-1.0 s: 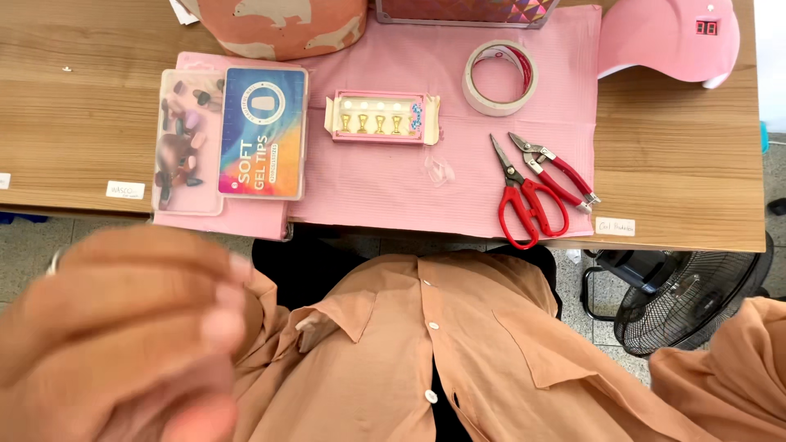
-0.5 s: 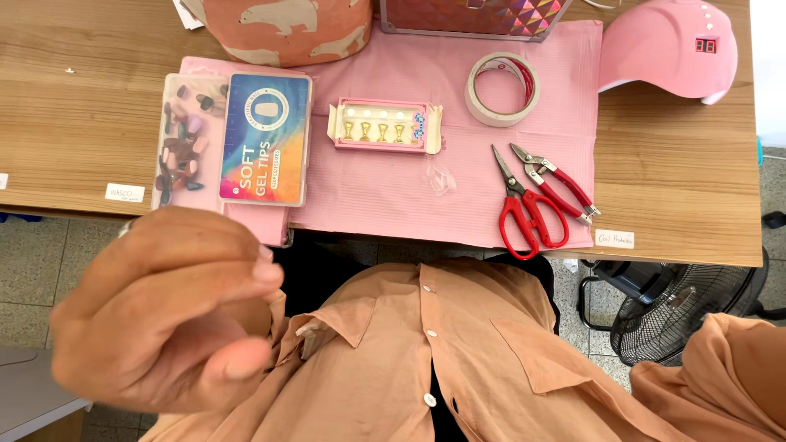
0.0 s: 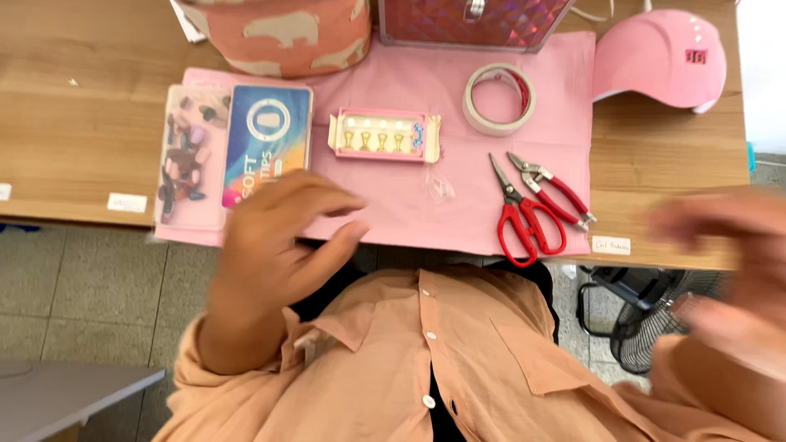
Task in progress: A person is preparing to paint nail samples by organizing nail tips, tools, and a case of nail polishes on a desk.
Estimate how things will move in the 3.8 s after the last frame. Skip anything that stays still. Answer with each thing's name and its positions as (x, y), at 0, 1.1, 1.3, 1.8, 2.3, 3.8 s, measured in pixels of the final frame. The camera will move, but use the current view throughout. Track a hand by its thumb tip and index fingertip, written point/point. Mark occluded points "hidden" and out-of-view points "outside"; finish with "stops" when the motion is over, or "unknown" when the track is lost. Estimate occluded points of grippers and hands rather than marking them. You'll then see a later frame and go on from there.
small pink window box: (383, 136) (412, 165) (413, 167) (414, 168) (401, 158) (217, 137)
clear tray of gold nail stands: (381, 139) (415, 170) (416, 172) (419, 170) (440, 158) (289, 135)
left hand: (360, 220)/(356, 205) (401, 195)/(415, 132) (402, 194)/(420, 133) (402, 193)/(418, 134) (391, 189)/(402, 125) (285, 224)/(184, 178)
right hand: (703, 278)/(706, 202) (451, 165)/(454, 158) (447, 168)/(456, 158) (446, 161)/(452, 147) (466, 149)/(467, 143) (300, 91)/(292, 91)

